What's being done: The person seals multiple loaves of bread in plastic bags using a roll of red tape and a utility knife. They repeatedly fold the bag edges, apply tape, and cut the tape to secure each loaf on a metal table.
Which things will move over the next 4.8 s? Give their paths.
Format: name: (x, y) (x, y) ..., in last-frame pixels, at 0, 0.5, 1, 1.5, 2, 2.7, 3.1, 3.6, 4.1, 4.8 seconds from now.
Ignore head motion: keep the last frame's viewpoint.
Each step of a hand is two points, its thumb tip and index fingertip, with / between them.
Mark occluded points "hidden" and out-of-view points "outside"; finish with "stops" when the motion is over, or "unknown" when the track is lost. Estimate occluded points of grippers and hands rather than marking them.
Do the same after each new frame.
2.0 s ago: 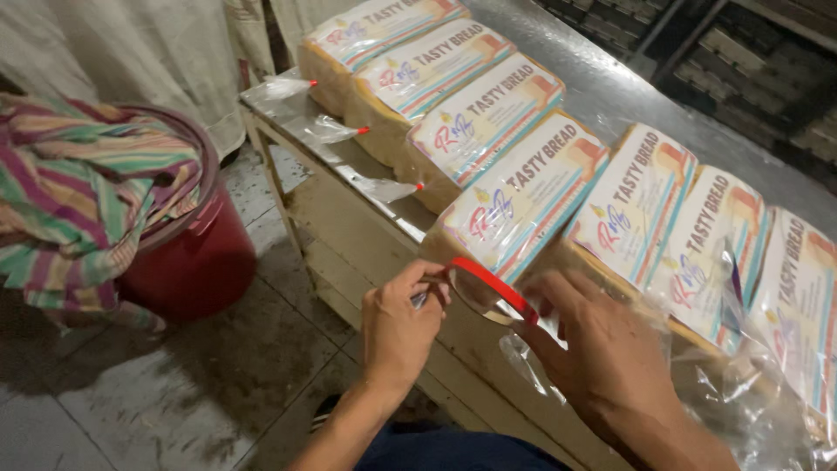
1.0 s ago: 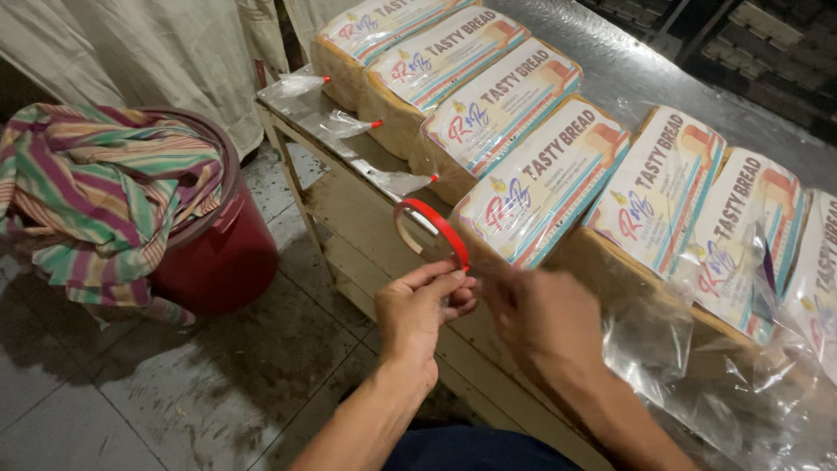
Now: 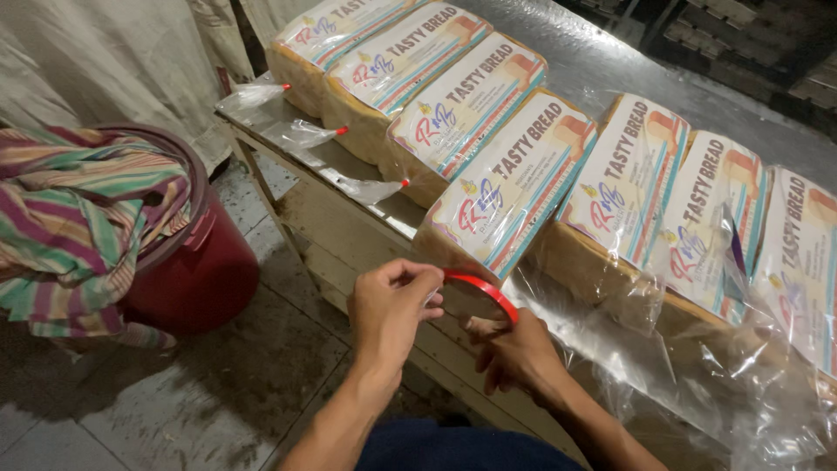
red tape roll: (477, 298) (470, 308) (468, 301) (449, 294) (482, 305) (509, 348) (511, 305) (499, 308) (550, 224) (804, 214)
iridescent knife: (736, 249) (734, 244) (733, 241) (553, 197) (444, 273) (432, 273) (526, 212) (528, 233) (593, 231) (831, 246)
bagged bread loaf: (507, 190) (515, 193) (511, 191) (502, 171) (502, 171) (502, 171) (502, 171) (502, 171) (502, 171) (521, 180)
left hand: (435, 273)/(439, 275) (444, 277)/(428, 274) (432, 272)/(425, 275) (462, 292)/(437, 270) (461, 279)/(460, 278) (479, 290)/(505, 315) (513, 287)/(528, 258) (523, 280)/(510, 243) (524, 196)/(530, 203) (473, 273)/(451, 270)
right hand: (468, 323)/(478, 339) (709, 246)/(697, 244) (725, 244)/(734, 250) (571, 212)/(532, 187) (471, 270)/(467, 266) (466, 269)/(467, 262) (568, 210)/(553, 212) (560, 255)/(567, 283) (550, 276)/(546, 282) (794, 262)/(799, 259)

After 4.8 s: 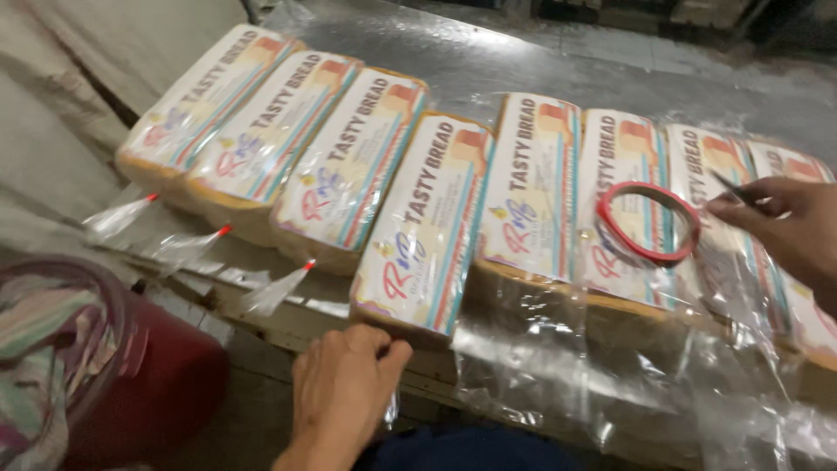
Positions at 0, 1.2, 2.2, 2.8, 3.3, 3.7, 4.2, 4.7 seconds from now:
iridescent knife: (740, 195) (809, 227) stops
bagged bread loaf: (424, 225) (487, 141) stops
bagged bread loaf: (530, 194) (592, 134) (578, 177) (574, 174) (573, 176) (561, 175) stops
left hand: (403, 342)/(384, 342) (545, 301)/(620, 306) (549, 329)/(555, 331) (539, 323)/(550, 327) (526, 331)/(554, 339) (511, 332)/(546, 334) (508, 332)/(546, 331) (543, 332)/(557, 328)
right hand: (715, 214)/(720, 207) (595, 356)/(607, 375) (515, 359)/(560, 361) (493, 371)/(537, 354) (518, 367)/(579, 369) (538, 366)/(557, 366) (522, 381)/(524, 375) (518, 359)/(579, 358)

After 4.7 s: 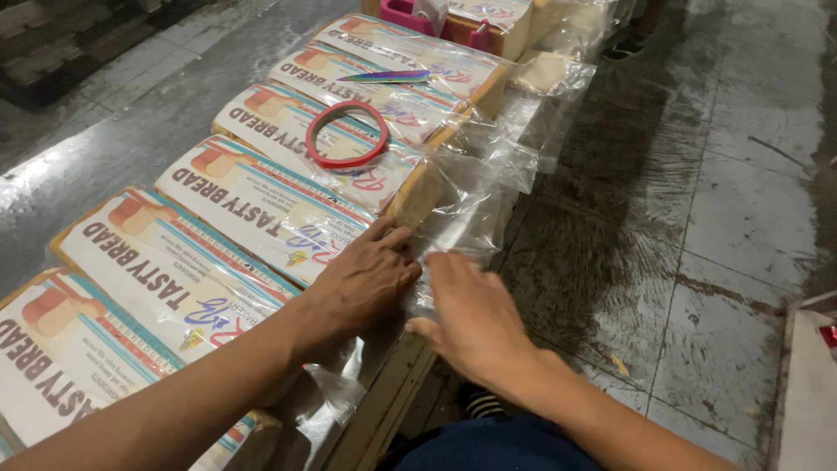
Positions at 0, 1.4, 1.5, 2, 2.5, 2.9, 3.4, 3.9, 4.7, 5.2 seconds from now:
bagged bread loaf: (264, 205) (267, 213) (276, 208) (275, 212) (276, 211) (279, 208) (280, 204) (296, 210) (297, 247) (303, 236)
left hand: (403, 288)/(404, 275) (399, 300)/(393, 290) (396, 307)/(394, 294) (401, 304)/(392, 298) (391, 310)/(395, 311) (395, 301)/(398, 300) (393, 304)/(395, 302) (403, 310)/(412, 302) (388, 316)/(402, 303) (422, 310)/(430, 297)
right hand: (421, 321)/(434, 270) (422, 317)/(427, 268) (432, 316)/(428, 278) (418, 290)/(418, 304) (423, 311)/(417, 282) (419, 298)/(418, 299) (414, 295)/(421, 286) (411, 298)/(412, 307) (402, 315)/(427, 335) (278, 265)/(251, 223)

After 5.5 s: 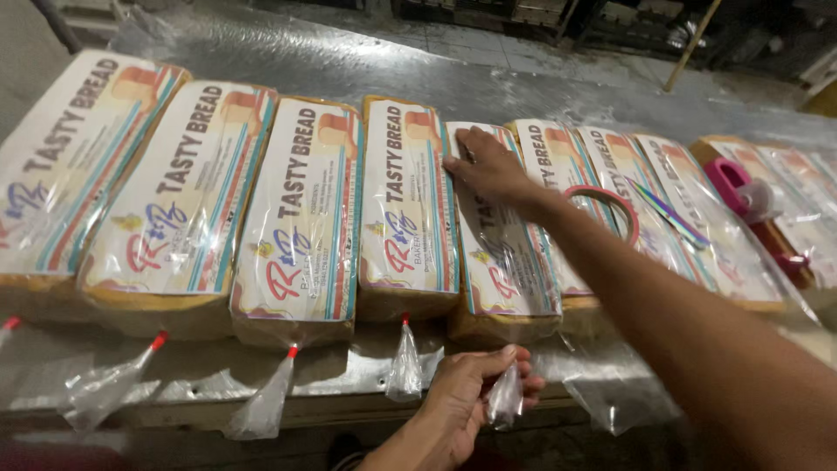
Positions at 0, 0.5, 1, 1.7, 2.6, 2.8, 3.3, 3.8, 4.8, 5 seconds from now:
red tape roll: (602, 216) (534, 206) (587, 411) (518, 411) (505, 406) (503, 403) (478, 397) (473, 427) (500, 389) (523, 408)
bagged bread loaf: (504, 229) (427, 233) (471, 268) (488, 289) (491, 283) (494, 284) (483, 274) (485, 262) (487, 263) (478, 269)
left hand: (509, 347)/(523, 358) (436, 356)/(452, 360) (456, 415)/(452, 420) (475, 437)/(453, 427) (483, 435)/(470, 415) (483, 434)/(473, 418) (475, 421)/(457, 407) (469, 433)/(462, 407) (471, 424)/(448, 416) (470, 417)/(453, 403)
right hand: (450, 154)/(459, 134) (557, 243)/(550, 235) (650, 385)/(635, 396) (528, 400)/(516, 406) (527, 401)/(519, 407) (531, 404)/(517, 402) (512, 407)/(498, 398) (377, 409)/(361, 407) (560, 401)/(560, 375) (584, 410)/(575, 378)

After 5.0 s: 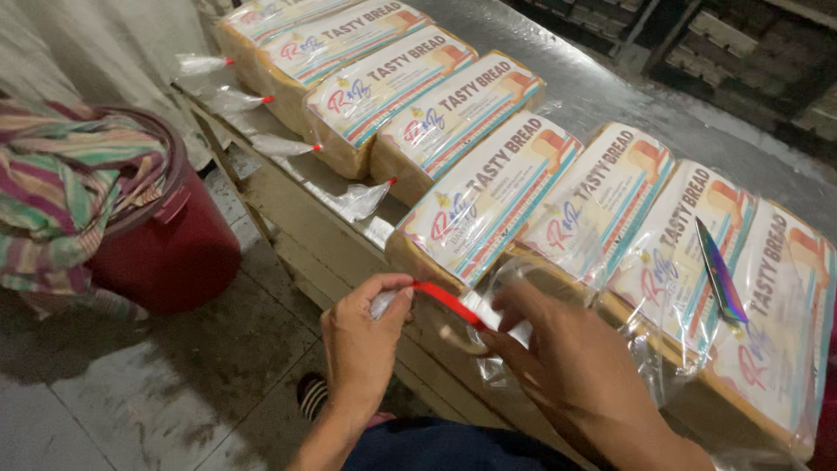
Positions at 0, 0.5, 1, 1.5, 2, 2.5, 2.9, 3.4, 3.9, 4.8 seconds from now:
red tape roll: (447, 314) (425, 299) (386, 257) (420, 261) (457, 302) (446, 323) (440, 316) (418, 304) (439, 313) (457, 335)
iridescent knife: (719, 273) (719, 273) (719, 273) (719, 273) (719, 273) (719, 273) (717, 276) (612, 182) (418, 311) (426, 286)
left hand: (407, 292)/(406, 282) (399, 293)/(384, 286) (407, 293)/(405, 282) (402, 289)/(394, 279) (403, 286)/(414, 287) (425, 282)/(420, 286) (415, 287)/(408, 285) (338, 305)/(339, 275) (432, 308)/(433, 293) (432, 308)/(435, 306)
right hand: (484, 333)/(499, 313) (443, 354)/(435, 321) (438, 302)/(438, 290) (453, 300)/(464, 284) (482, 331)/(495, 318) (482, 358)/(493, 355) (702, 251)/(727, 268) (645, 203)/(638, 208) (440, 313)/(454, 291) (436, 301)/(452, 279)

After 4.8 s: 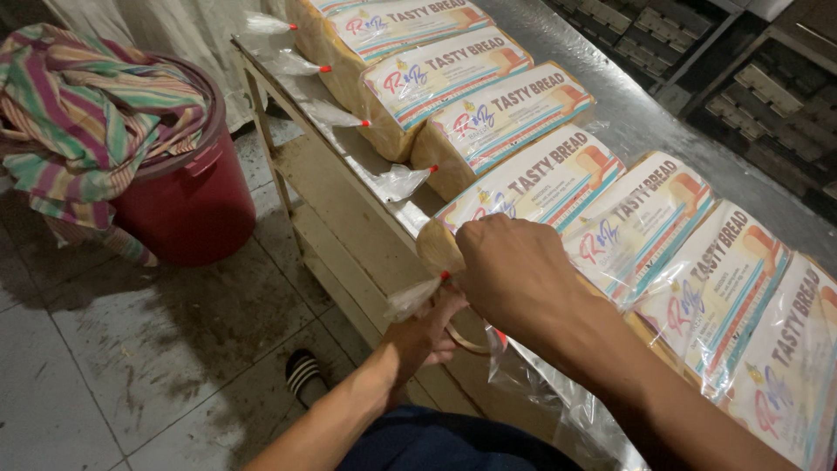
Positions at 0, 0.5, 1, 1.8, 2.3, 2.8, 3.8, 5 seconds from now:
red tape roll: (476, 330) (463, 351) (509, 299) (578, 265) (724, 285) (745, 279) stops
iridescent knife: (483, 264) (484, 256) (558, 237) (701, 293) (755, 314) (789, 315) (830, 236) (830, 236)
bagged bread loaf: (534, 194) (534, 194) (534, 194) (534, 194) (524, 207) (537, 179) (594, 149) (594, 149)
bagged bread loaf: (638, 229) (638, 229) (638, 229) (638, 229) (638, 229) (638, 229) (680, 174) (661, 222)
left hand: (458, 297)/(456, 298) (447, 314)/(461, 325) (538, 294)/(522, 258) (608, 249)/(569, 238) (442, 277)/(420, 278) (474, 245)/(454, 251) (565, 280)/(624, 263) (668, 231)/(717, 210)
right hand: (469, 289)/(488, 271) (507, 256)/(528, 265) (566, 251)/(555, 255) (635, 296)/(617, 280) (724, 329)/(740, 312) (779, 312)/(807, 289) (555, 382)/(580, 377) (578, 316)/(592, 345)

